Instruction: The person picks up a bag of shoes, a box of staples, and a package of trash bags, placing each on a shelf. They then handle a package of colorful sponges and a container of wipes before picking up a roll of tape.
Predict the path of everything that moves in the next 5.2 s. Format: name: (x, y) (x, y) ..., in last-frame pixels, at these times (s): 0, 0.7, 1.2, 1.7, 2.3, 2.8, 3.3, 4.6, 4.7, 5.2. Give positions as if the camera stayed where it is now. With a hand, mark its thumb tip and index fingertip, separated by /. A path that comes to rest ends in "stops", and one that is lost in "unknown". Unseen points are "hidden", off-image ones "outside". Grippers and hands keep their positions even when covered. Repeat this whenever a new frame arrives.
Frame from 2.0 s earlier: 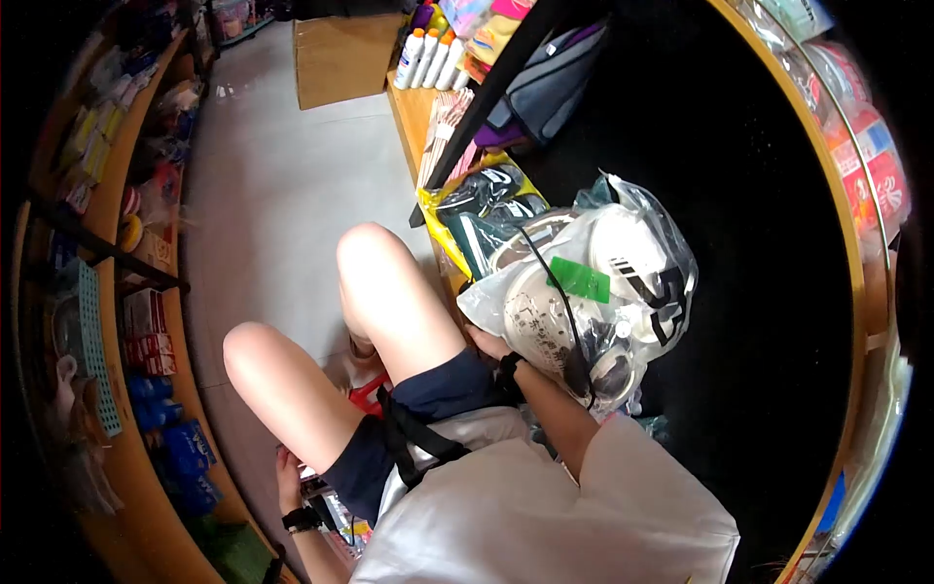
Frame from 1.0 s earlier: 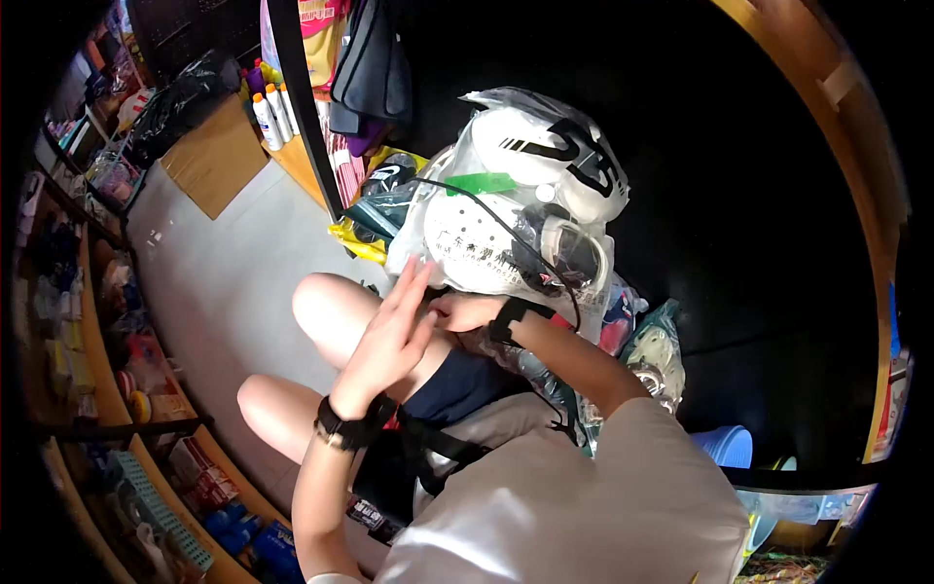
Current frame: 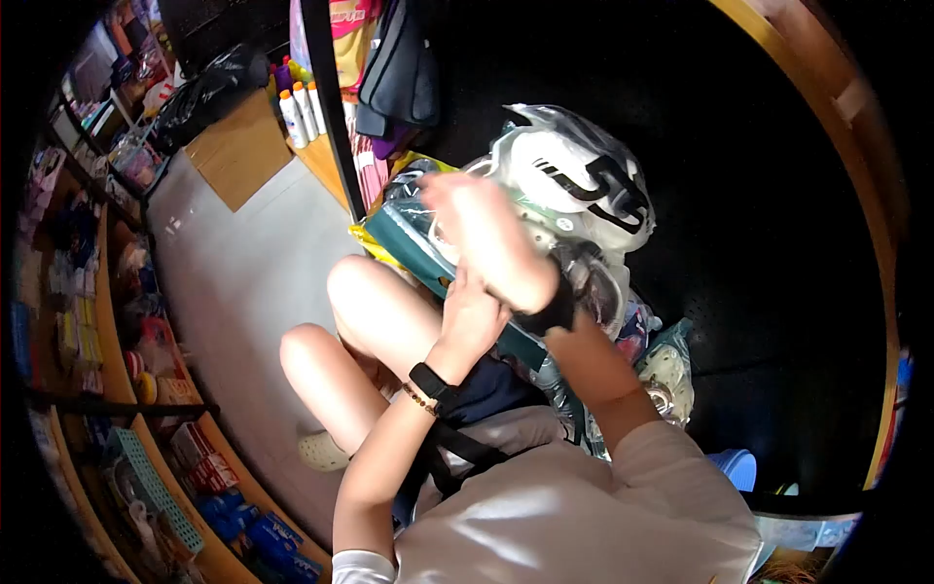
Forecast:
clear bag of white clogs: (562, 212) (565, 221) (561, 223) (546, 218) (559, 214) (494, 170) (436, 130) (411, 179) stops
green-edged bag of brown and cream slippers: (438, 260) (445, 230) (455, 235) (451, 243) (474, 221) (503, 292) (490, 230) (498, 230) (491, 230) (475, 231)
left hand: (511, 306)/(495, 258) (533, 292)/(489, 231) (528, 293)/(487, 243) (456, 326)/(452, 303) (466, 262)/(421, 223) (468, 262)/(456, 237) (472, 263)/(428, 224) (459, 255)/(405, 226) (444, 264)/(401, 235) (372, 368)/(370, 354)
right hand: (435, 209)/(431, 198) (359, 352)/(354, 344) (597, 320)/(553, 338) (603, 290)/(555, 289) (604, 282)/(574, 274) (542, 206)/(518, 199) (469, 98)/(462, 121) (543, 213)/(546, 171) (543, 214)/(549, 170) (341, 352)/(325, 311)

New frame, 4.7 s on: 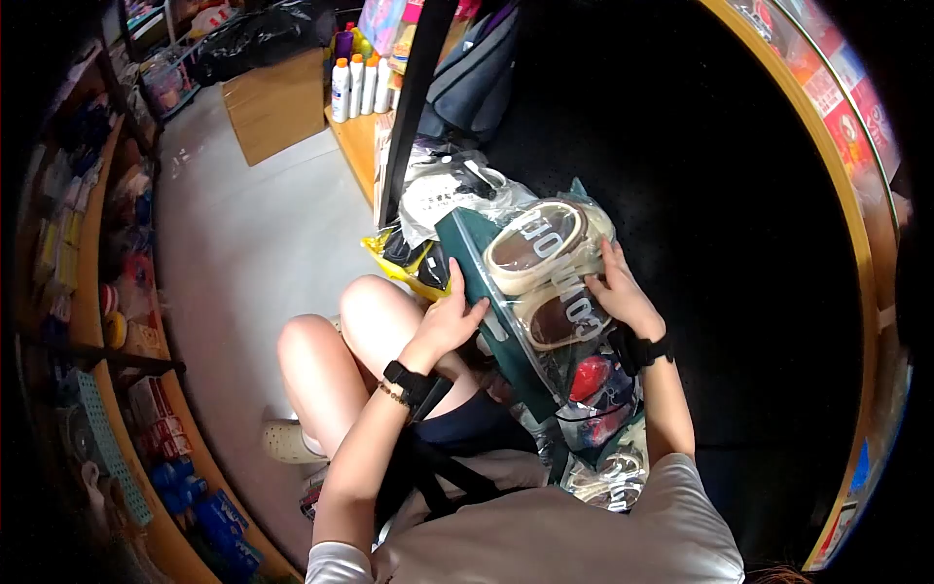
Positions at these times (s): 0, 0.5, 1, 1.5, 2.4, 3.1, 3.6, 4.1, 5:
green-edged bag of brown and cream slippers: (540, 280) (463, 255) stops
gray-green cloth: (381, 308) (381, 308) (381, 308) (381, 308) hidden hidden hidden hidden (364, 323)
left hand: (488, 303)/(447, 259) (406, 403)/(404, 387) outside/(262, 583) (309, 551)/(300, 545) (363, 534)/(362, 535) (319, 519)/(323, 529) (323, 517)/(333, 526) (321, 530)/(331, 529) (316, 507)/(317, 521)
right hand: (590, 278)/(607, 237) (382, 384)/(368, 332) (338, 504)/(294, 459) (328, 393)/(321, 356) (354, 383)/(360, 374) (218, 365)/(217, 354) (188, 527)/(189, 511) (154, 411)/(159, 404) (350, 348)/(348, 327)

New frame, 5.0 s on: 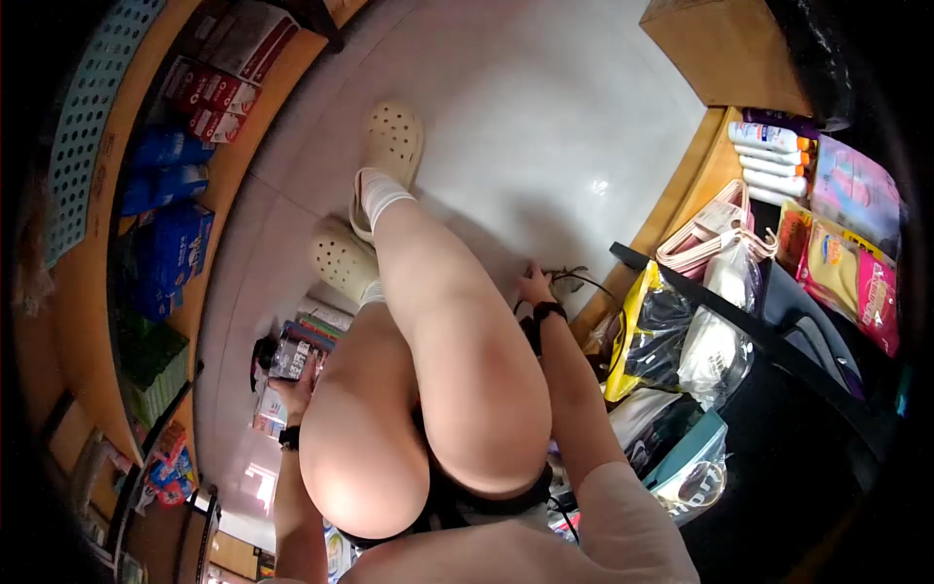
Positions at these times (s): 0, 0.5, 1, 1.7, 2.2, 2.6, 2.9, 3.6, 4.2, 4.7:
gray-green cloth: (546, 277) (539, 277) (630, 192) (195, 550) (202, 528) (192, 559) (192, 565) (181, 554) (212, 508) (215, 464)
black pack of trash bag rolls: (296, 358) (276, 373) (214, 464) (220, 531) (220, 517) (232, 552) (216, 558) (203, 558) (187, 502) (302, 369)
left hand: (310, 358)/(290, 357) (271, 385)/(265, 375) (209, 497)/(200, 456) (205, 553)/(192, 516) (207, 538)/(202, 514) (205, 555)/(200, 535) (195, 560)/(186, 540) (183, 560)/(167, 538) (167, 515)/(163, 494) (281, 377)/(285, 366)
right hand: (513, 278)/(530, 257) (543, 286)/(555, 283) (681, 293)/(666, 264) (229, 576)/(210, 551) (188, 540)/(201, 523) (216, 580)/(215, 561) outside/(224, 576) outside/(214, 572) (168, 508)/(201, 495) (164, 439)/(166, 421)

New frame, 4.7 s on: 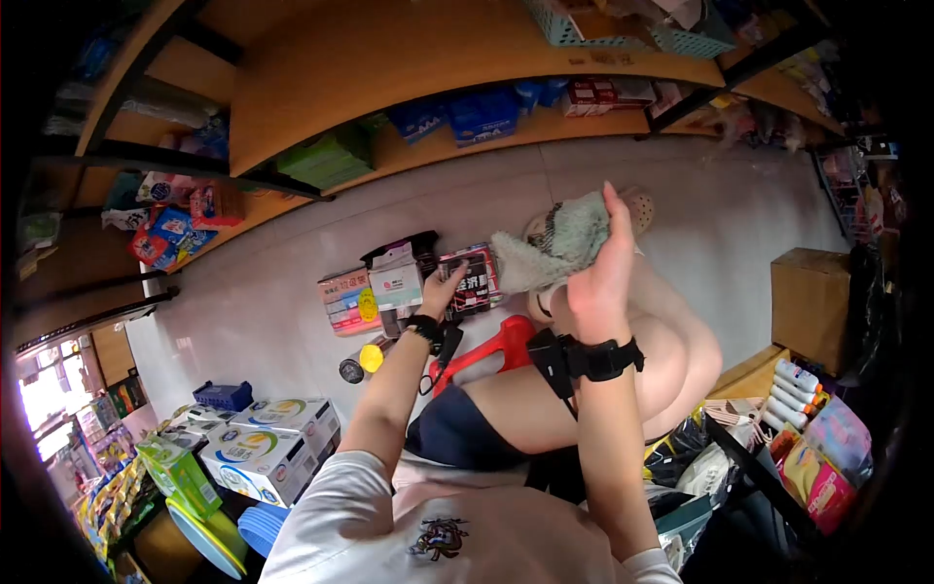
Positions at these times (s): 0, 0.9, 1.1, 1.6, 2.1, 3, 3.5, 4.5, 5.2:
gray-green cloth: (555, 245) (759, 245) (761, 278) (668, 296) (662, 290) (652, 280) stops
black pack of trash bag rolls: (468, 280) (475, 277) (468, 281) (467, 281) (469, 278) (473, 274) (455, 290) (464, 233) (473, 212)
multicolored packs of trash bag rolls: (495, 274) (495, 274) (495, 274) (495, 274) (495, 274) hidden hidden (473, 238) (480, 219)
left hand: (464, 268)/(455, 266) (468, 260)/(451, 259) (459, 263)/(434, 261) (462, 259)/(443, 262) (452, 257)/(439, 263) (451, 259)/(450, 265) (420, 262)/(440, 264) (434, 212)/(448, 227) (454, 196)/(464, 208)
right hand: (611, 193)/(593, 188) (844, 281)/(834, 239) (827, 266)/(805, 249) (684, 289)/(680, 301) (649, 156)/(643, 156) (476, 278)/(480, 243) (474, 248)/(489, 236) (513, 195)/(503, 199) (509, 193)/(505, 195)

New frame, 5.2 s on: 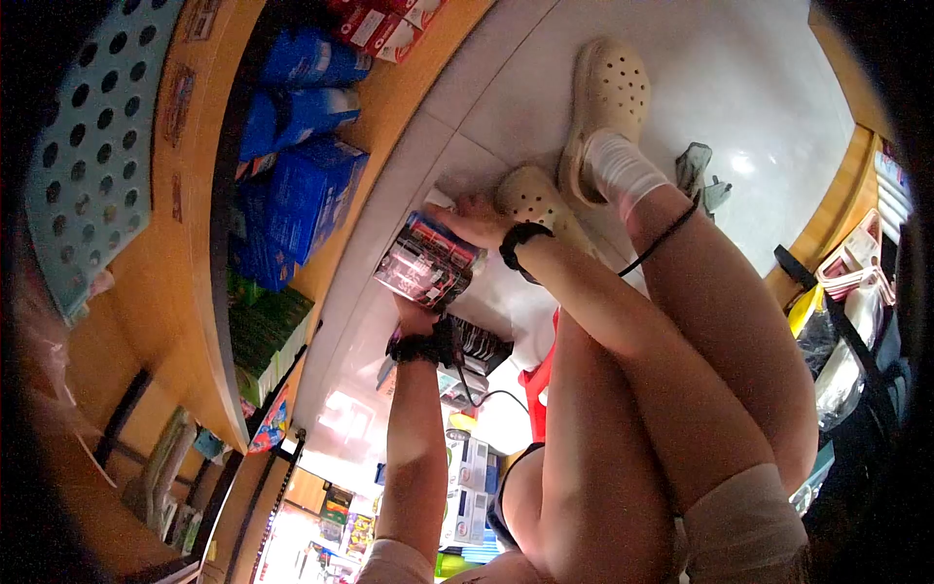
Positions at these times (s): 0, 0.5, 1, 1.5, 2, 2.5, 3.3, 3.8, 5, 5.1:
black pack of trash bag rolls: (422, 270) (423, 268) (424, 232) (450, 145) (450, 144) (458, 135) (532, 67) hidden outside outside
multicolored packs of trash bag rolls: (444, 238) (437, 237) (465, 262) (467, 193) (466, 192) (446, 183) (506, 122) (841, 178) outside outside
white and lilac printed trash bag pack: (439, 201) (439, 201) (439, 201) (447, 244) (445, 245) (363, 388) (121, 328) (120, 295) stops
left hand: (389, 274)/(414, 259) (388, 284)/(403, 260) (397, 251)/(418, 229) (454, 281)/(440, 268) (456, 267)/(445, 264) (366, 431)/(332, 413) (141, 389)/(131, 361) (142, 374)/(136, 351) outside outside
right hand: (434, 221)/(438, 208) (433, 249)/(441, 227) (428, 253)/(423, 214) (455, 151)/(456, 127) (455, 147)/(459, 122) (469, 130)/(466, 126) (596, 102)/(557, 58) unknown

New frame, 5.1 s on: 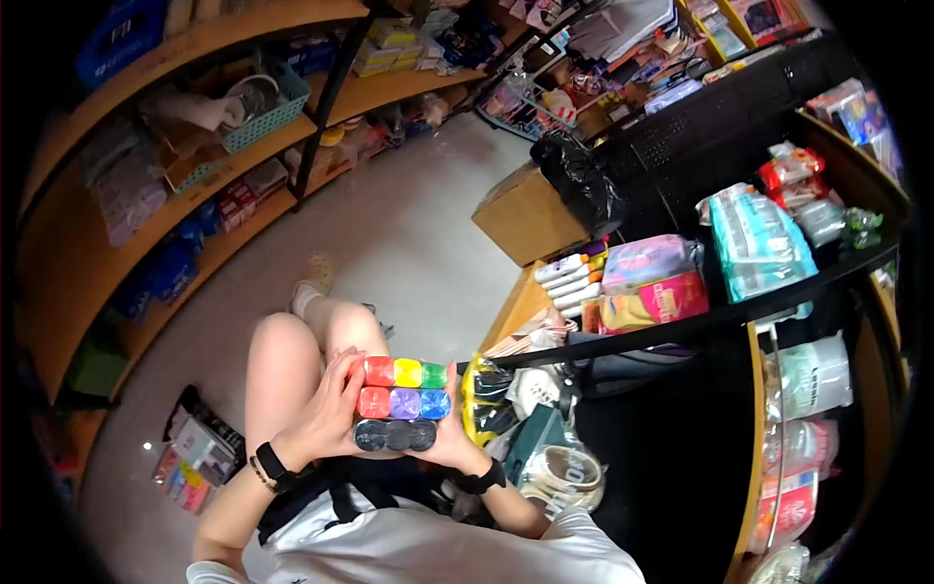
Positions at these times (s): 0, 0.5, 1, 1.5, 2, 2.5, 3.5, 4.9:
black pack of trash bag rolls: (395, 434) (384, 420) (408, 414) (408, 414) (409, 415) (412, 410) (411, 412) (385, 383)
multicolored packs of trash bag rolls: (403, 388) (390, 373) (411, 371) (409, 370) (413, 373) (406, 367) (408, 369) (374, 326)
left hand: (382, 436)/(368, 361) (374, 427)/(352, 349) (396, 425)/(373, 347) (392, 416)/(365, 335) (394, 416)/(376, 340) (398, 434)/(354, 335) (390, 420)/(364, 340) (386, 422)/(318, 319)
right hand: (393, 441)/(463, 362) (396, 422)/(437, 356) (454, 372)/(448, 336) (456, 372)/(449, 337) (466, 379)/(450, 339) (476, 377)/(447, 333) (476, 375)/(444, 338) (400, 418)/(410, 329)

